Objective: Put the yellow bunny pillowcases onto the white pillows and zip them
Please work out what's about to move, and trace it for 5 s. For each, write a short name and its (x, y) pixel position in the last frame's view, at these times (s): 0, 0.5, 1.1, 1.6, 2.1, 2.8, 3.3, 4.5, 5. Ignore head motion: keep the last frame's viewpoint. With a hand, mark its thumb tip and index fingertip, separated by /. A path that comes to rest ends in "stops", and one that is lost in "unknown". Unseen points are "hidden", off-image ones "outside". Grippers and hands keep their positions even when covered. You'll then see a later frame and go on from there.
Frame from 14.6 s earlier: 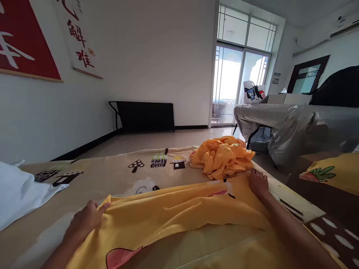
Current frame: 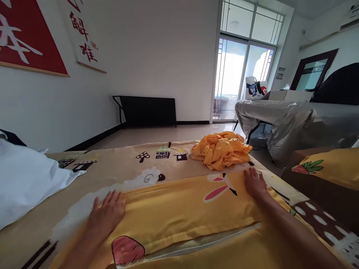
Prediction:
yellow bunny pillowcase: (191, 235) (191, 235) (191, 235) (191, 235) (191, 235) (191, 235) (191, 235) (216, 232) (213, 233)
right hand: (244, 179)/(243, 170) (199, 190)/(196, 184) (235, 183)/(232, 177) (191, 198)/(189, 190) (259, 191)/(257, 181) (241, 188)/(239, 180) (266, 177)/(264, 171) outside unknown

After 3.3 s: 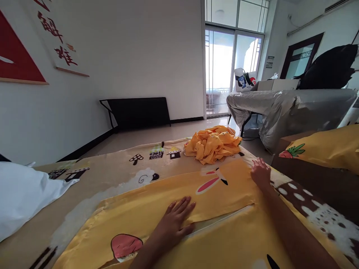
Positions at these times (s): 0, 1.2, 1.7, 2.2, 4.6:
yellow bunny pillowcase: (202, 235) (210, 224) (209, 223) (207, 217) outside
white pillow: (24, 196) (24, 196) (24, 196) (24, 196) (265, 254)
left hand: (194, 228)/(196, 205) (191, 222)/(191, 200) (187, 201)/(182, 184) (184, 196)/(180, 179) (215, 251)/(213, 247)
right hand: (252, 167)/(251, 161) (176, 268)/(173, 263) unknown

